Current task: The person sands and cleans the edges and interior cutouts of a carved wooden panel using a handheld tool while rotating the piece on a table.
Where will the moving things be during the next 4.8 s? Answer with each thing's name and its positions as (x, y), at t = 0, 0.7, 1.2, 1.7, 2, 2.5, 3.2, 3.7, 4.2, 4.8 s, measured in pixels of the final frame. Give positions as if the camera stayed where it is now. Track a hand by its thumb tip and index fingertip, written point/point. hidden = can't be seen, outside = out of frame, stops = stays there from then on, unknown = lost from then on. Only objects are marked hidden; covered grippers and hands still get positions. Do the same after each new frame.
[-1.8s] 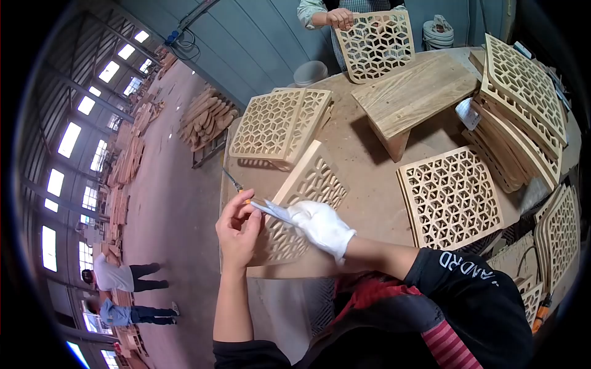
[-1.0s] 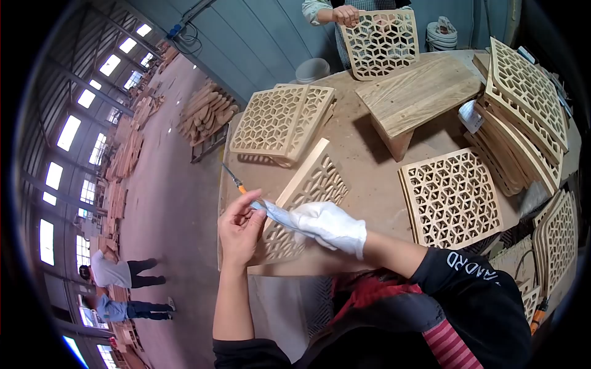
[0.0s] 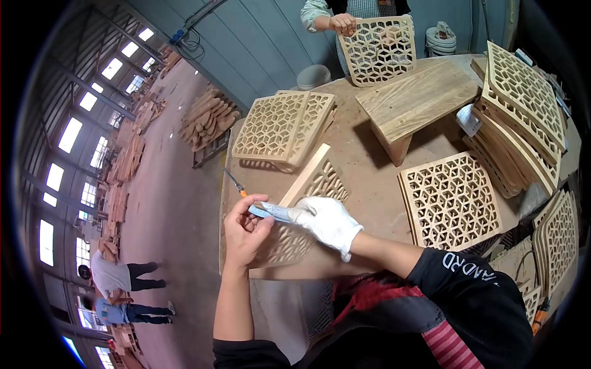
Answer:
sandpaper-wrapped wooden stick: (290, 217) (290, 221) (291, 222) (289, 223) (290, 222) (291, 220) (290, 218) (290, 213) (291, 219) (322, 245)
left hand: (270, 215)/(265, 197) (268, 215)/(260, 201) (269, 216)/(261, 205) (265, 213)/(257, 205) (265, 213)/(257, 201) (267, 211)/(259, 198) (269, 214)/(261, 198) (264, 207)/(258, 198) (267, 214)/(262, 199) (262, 194)/(263, 182)
right hand: (292, 214)/(298, 220) (290, 225)/(301, 222) (288, 226)/(299, 224) (289, 224)/(289, 223) (287, 224)/(293, 222) (294, 223)/(293, 216) (290, 218)/(298, 225) (291, 216)/(297, 215) (292, 224)/(298, 222) (311, 242)/(311, 247)

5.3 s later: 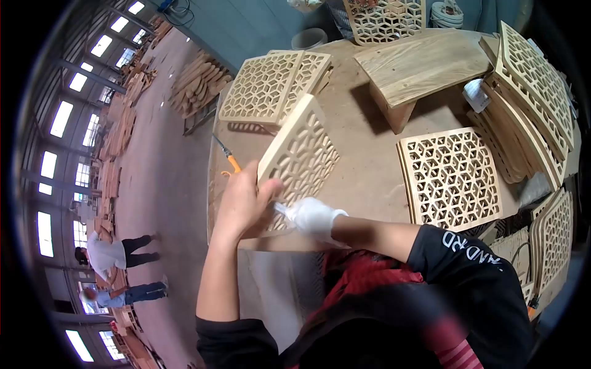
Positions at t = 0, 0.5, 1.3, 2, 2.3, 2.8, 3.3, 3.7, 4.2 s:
carved wooden lattice panel: (288, 174) (290, 173) (288, 171) (289, 170) (280, 163) (279, 163) (280, 163) (280, 162) (286, 162)
sandpaper-wrapped wooden stick: (305, 220) (295, 216) (297, 216) (292, 212) (334, 217) (304, 202) (290, 196) (290, 195) (307, 202)
left hand: (277, 182)/(266, 172) (279, 184)/(266, 177) (276, 182)/(263, 174) (277, 176)/(266, 167) (266, 164)/(258, 159) stops
right hand: (286, 219)/(277, 211) (279, 216)/(276, 213) (286, 225)/(279, 218) (284, 216)/(280, 213) (324, 220)/(308, 207) (298, 206)/(296, 205) (299, 211)/(290, 202) (293, 205)/(289, 200) (302, 208)/(302, 209)

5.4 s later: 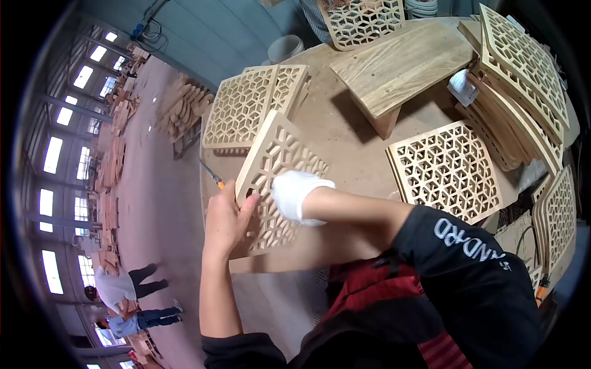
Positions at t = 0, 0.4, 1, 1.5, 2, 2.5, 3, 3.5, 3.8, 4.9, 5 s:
carved wooden lattice panel: (272, 189) (273, 190) (273, 191) (276, 189) (285, 189) (288, 193) (277, 190) stops
sandpaper-wrapped wooden stick: (290, 194) (293, 194) (312, 204) (373, 212) (364, 209) (336, 207) (328, 201) (330, 199) (332, 201) (335, 207) (334, 202)
left hand: (255, 196)/(244, 195) (258, 195)/(246, 195) (253, 195)/(245, 192) (257, 195)/(248, 184) (271, 173)/(264, 171) (287, 186)/(270, 181) (281, 183)/(264, 179) (281, 181)/(263, 176) (282, 182)/(266, 180) (284, 188)/(267, 181) (285, 186)/(267, 180)
right hand: (287, 202)/(285, 198) (291, 205)/(286, 197) (304, 212)/(296, 204) (355, 202)/(362, 215) (348, 204)/(357, 213) (317, 197)/(308, 191) (304, 182)/(307, 200) (303, 181)/(309, 198) (304, 182)/(311, 200) (306, 189)/(318, 208) (303, 186)/(313, 203)

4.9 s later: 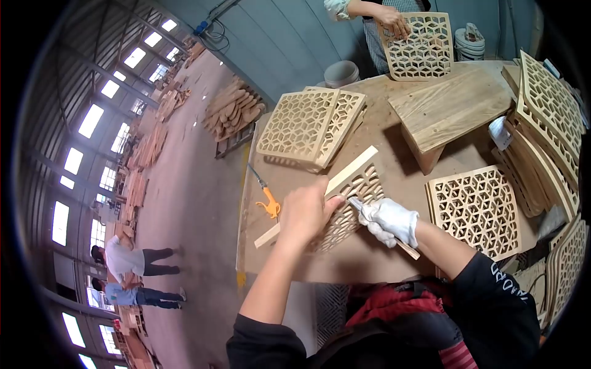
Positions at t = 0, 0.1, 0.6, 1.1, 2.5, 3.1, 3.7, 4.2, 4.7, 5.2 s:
sandpaper-wrapped wooden stick: (379, 223) (378, 219) (368, 218) (380, 227) (371, 202) (381, 212) (403, 230) (398, 208) (396, 201) (398, 206)
right hand: (357, 204)/(364, 222) (354, 201)/(361, 217) (354, 202)/(357, 218) (360, 203)/(361, 221) (367, 203)/(363, 200) (373, 212)/(367, 205) (390, 225)/(392, 229) (377, 189)/(382, 206) (375, 184)/(378, 192) (373, 184)/(376, 192)

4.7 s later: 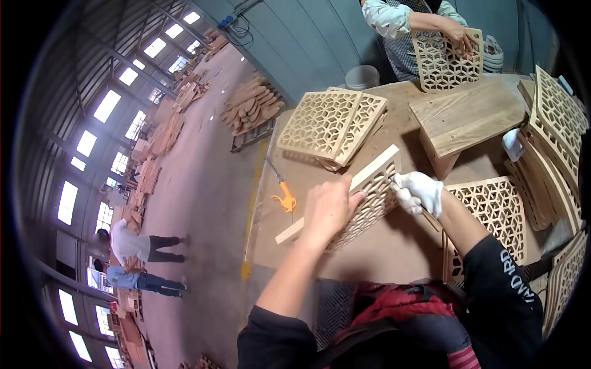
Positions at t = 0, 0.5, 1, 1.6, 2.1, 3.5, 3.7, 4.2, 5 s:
sandpaper-wrapped wooden stick: (413, 200) (414, 205) (414, 211) (413, 220) (394, 209) (394, 215) (398, 200) (391, 203) (408, 210)
left hand: (361, 195)/(346, 187) (360, 194)/(345, 188) (363, 193)/(347, 188) (360, 192)/(347, 184) (360, 190)/(346, 183) (359, 192)/(343, 184) (357, 192)/(342, 181) (358, 189)/(342, 184) (354, 184)/(337, 180)
right hand: (393, 182)/(396, 190) (392, 183)/(394, 190) (400, 193)/(401, 202) (399, 205)/(398, 223) (380, 196)/(381, 201) (375, 190)/(377, 195) (377, 190)/(380, 194) (373, 189)/(375, 194) (395, 197)/(399, 213)

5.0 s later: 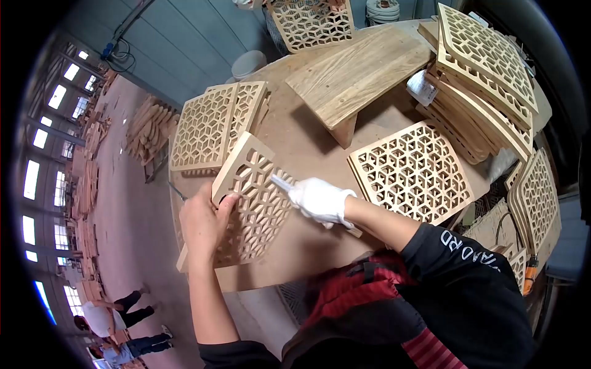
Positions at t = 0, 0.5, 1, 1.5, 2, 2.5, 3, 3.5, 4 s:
carved wooden lattice panel: (243, 203) (243, 207) (243, 207) (245, 211) (247, 210) (246, 210) (244, 210) (247, 210) (252, 210)
sandpaper-wrapped wooden stick: (309, 201) (310, 202) (306, 201) (300, 203) (310, 213) (310, 205) (298, 205) (310, 212) (323, 239)
left hand: (235, 196)/(218, 197) (241, 201)/(221, 208) (242, 201)/(222, 206) (243, 204)/(224, 208) (243, 205)/(225, 206) (246, 206)/(225, 211) (242, 205)/(225, 205) (245, 206)/(226, 210) (239, 205)/(220, 206)
right hand: (289, 192)/(299, 207) (278, 187)/(289, 203) (274, 185)/(289, 204) (272, 186)/(282, 206) (274, 186)/(291, 211) (273, 178)/(289, 201) (274, 188)/(278, 196) (278, 187)/(287, 207) (308, 237)/(295, 226)

